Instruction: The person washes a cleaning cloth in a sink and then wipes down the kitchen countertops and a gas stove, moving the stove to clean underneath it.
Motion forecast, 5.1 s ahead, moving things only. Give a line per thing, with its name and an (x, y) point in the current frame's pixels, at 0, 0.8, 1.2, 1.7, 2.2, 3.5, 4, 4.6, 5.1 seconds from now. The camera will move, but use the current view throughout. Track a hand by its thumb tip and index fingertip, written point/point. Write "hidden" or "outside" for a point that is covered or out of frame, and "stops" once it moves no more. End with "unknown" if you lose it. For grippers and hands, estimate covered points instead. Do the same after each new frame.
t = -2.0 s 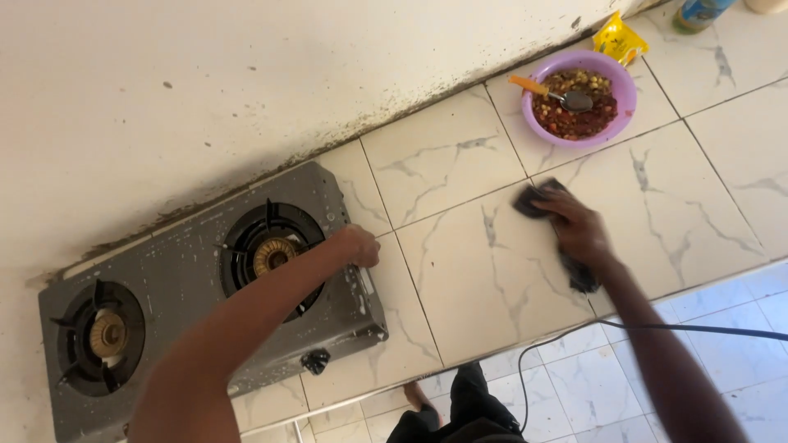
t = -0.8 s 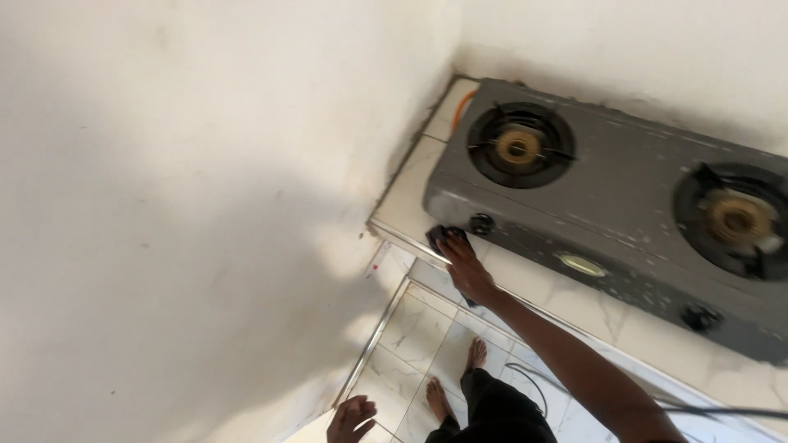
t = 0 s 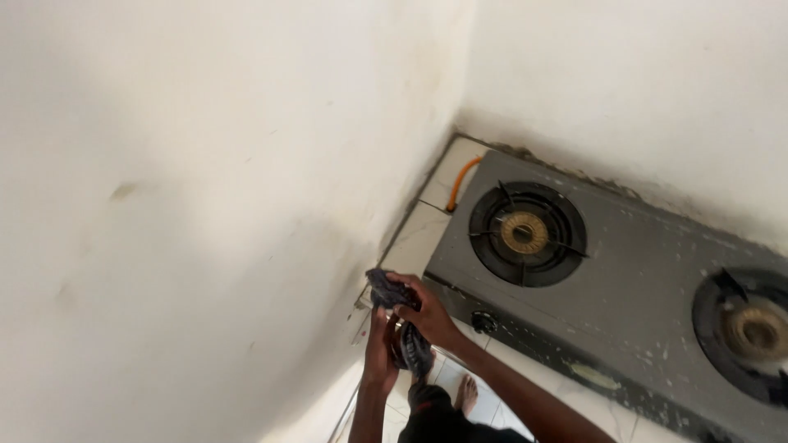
dark cleaning cloth: (401, 313) (579, 286) (631, 248) (639, 290) outside (474, 360) (454, 347) (415, 284) (486, 389)
left hand: (382, 309)/(392, 288) (528, 284)/(532, 263) (496, 259)/(499, 247) (522, 280)/(528, 276) (545, 327)/(552, 326) (416, 377)/(424, 372) (405, 359)/(408, 350) (406, 328)/(403, 301) unknown
right hand: (394, 305)/(388, 278) (567, 297)/(610, 280) (619, 222)/(637, 194) (629, 275)/(653, 266) outside (477, 347)/(493, 340) (451, 342)/(468, 341) (402, 307)/(407, 281) (464, 407)/(467, 391)

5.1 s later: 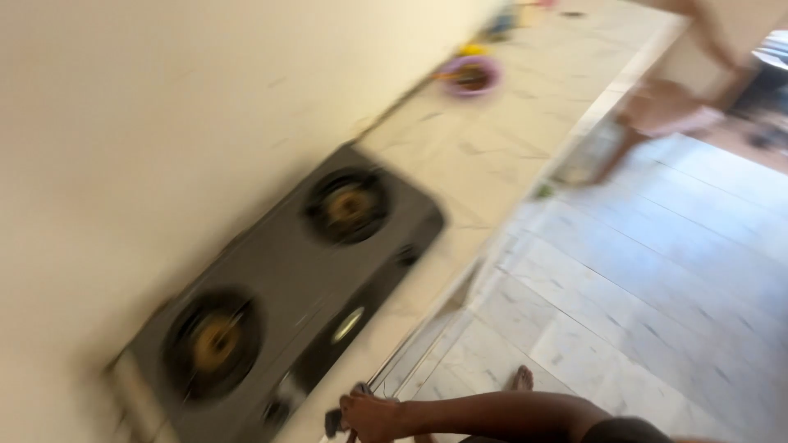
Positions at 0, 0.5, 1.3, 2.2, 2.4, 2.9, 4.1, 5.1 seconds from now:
dark cleaning cloth: (346, 413) (666, 283) outside outside outside outside outside outside
right hand: outside/(345, 434) (665, 277)/(644, 260) outside outside outside outside outside outside

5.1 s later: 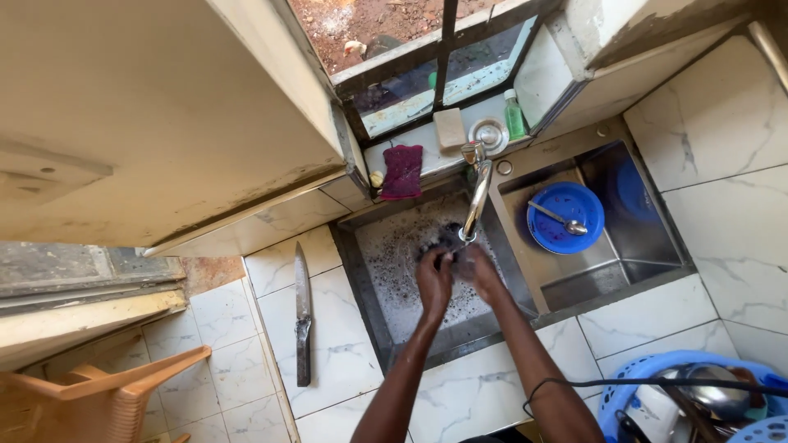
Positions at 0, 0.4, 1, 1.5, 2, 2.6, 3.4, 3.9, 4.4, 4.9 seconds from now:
dark cleaning cloth: (449, 250) (436, 259) (461, 256) (432, 244) (440, 248) (450, 248) (462, 234) (464, 250) (456, 231) (444, 253)
left hand: (449, 254)/(449, 252) (418, 246)/(425, 250) (449, 236)/(448, 238) (423, 247)/(415, 247) (440, 249)/(432, 239) (441, 229)/(447, 221) (450, 224)/(454, 213) (463, 222)/(467, 228) (453, 232)/(464, 234) (436, 218)/(450, 225)
right hand: (470, 235)/(461, 242) (427, 243)/(441, 235) (462, 236)/(462, 241) (434, 236)/(436, 233) (449, 239)/(449, 235) (452, 217)/(458, 226) (467, 219)/(463, 212) (464, 259)/(459, 251) (445, 237)/(445, 219) (421, 256)/(432, 252)

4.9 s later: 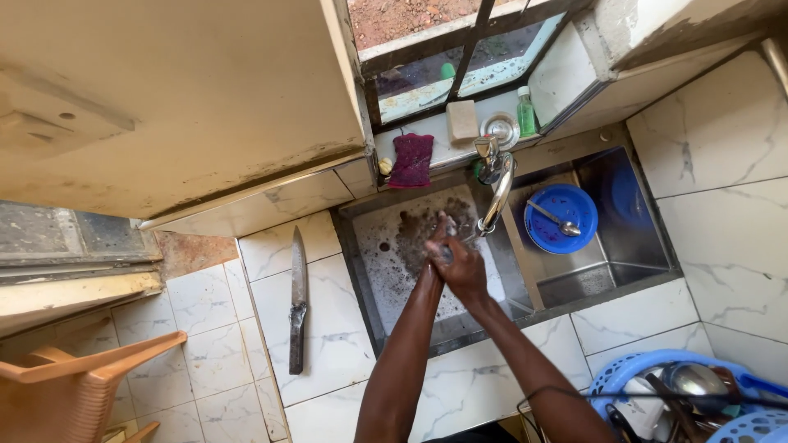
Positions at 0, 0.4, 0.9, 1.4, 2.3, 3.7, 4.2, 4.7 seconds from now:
dark cleaning cloth: (446, 249) (466, 236) (454, 238) (448, 242) (430, 242) (449, 230) (460, 223) (449, 226)
left hand: (437, 213)/(451, 221) (452, 214)/(458, 224) (433, 230)/(420, 233) (442, 200)/(460, 217) (405, 204)/(412, 213) (441, 244)/(432, 216) (457, 218)/(463, 220) (473, 223)/(471, 231)
right hand: (425, 251)/(436, 246) (465, 222)/(462, 231) (443, 234)/(445, 216) (427, 240)/(436, 244) (438, 264)/(437, 252) (464, 246)/(447, 223) (460, 245)/(446, 239) (487, 235)/(465, 237)

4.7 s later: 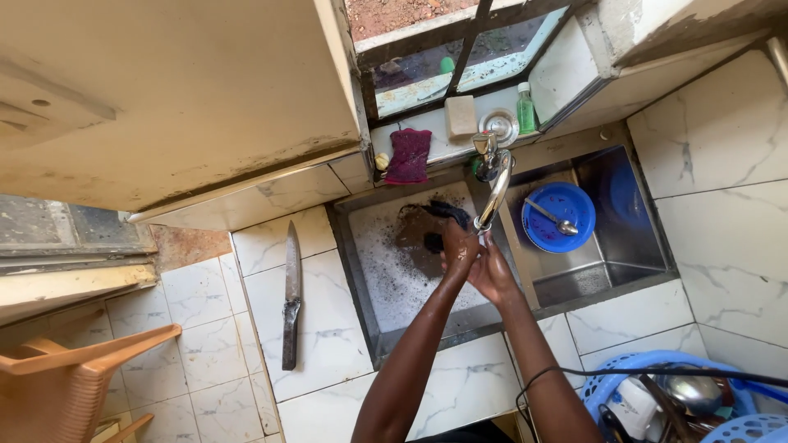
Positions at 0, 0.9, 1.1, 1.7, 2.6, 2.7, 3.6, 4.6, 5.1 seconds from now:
dark cleaning cloth: (447, 221) (440, 240) (440, 242) (451, 235) (450, 244) (448, 248) (446, 232) (448, 237) (436, 234)
left hand: (471, 219)/(469, 227) (452, 215)/(462, 209) (446, 216)/(455, 205) (443, 205)/(430, 202) (460, 235)/(447, 239) (442, 231)/(442, 233) (448, 194)/(437, 197) (442, 260)/(433, 262) (424, 216)/(447, 218)
right hand: (485, 232)/(462, 233) (414, 253)/(424, 238) (424, 242)/(434, 232) (452, 229)/(460, 219) (465, 238)/(484, 243) (460, 244)/(481, 244) (442, 224)/(443, 217) (454, 219)/(450, 204) (447, 245)/(427, 217)

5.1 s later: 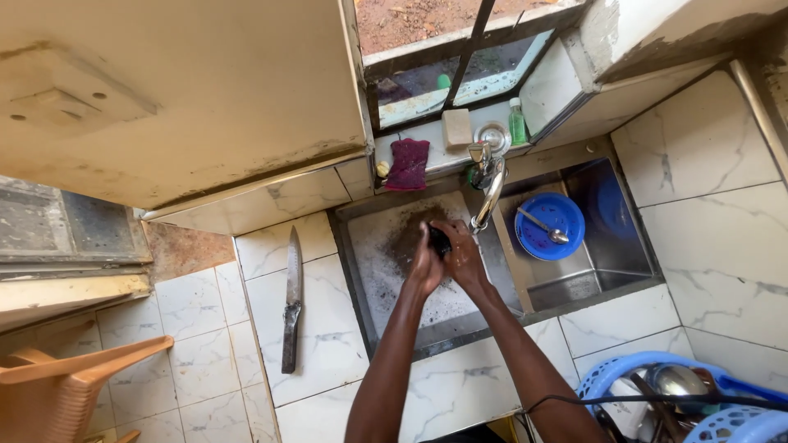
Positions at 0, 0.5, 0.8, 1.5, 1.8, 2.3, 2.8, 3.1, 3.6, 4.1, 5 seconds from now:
dark cleaning cloth: (438, 240) (438, 220) (448, 236) (453, 239) (434, 236) (464, 214) (466, 256) (457, 255) (452, 229) (450, 237) (455, 223)
left hand: (427, 223)/(449, 225) (448, 218)/(447, 220) (450, 210)/(429, 224) (431, 213)/(446, 221) (420, 214)/(432, 221) (448, 191)/(466, 205) (472, 236)/(459, 234) (471, 233)/(454, 234) (469, 218)/(444, 231) (444, 227)/(421, 231) (451, 226)/(453, 219)
right hand: (450, 250)/(430, 224) (446, 234)/(444, 221) (431, 240)/(434, 230) (443, 219)/(446, 214) (430, 216)/(436, 218) (463, 247)/(467, 239) (468, 243)/(465, 239) (462, 241)/(452, 237) (464, 229)/(453, 232) (462, 223)/(458, 222) (457, 232)/(447, 198)

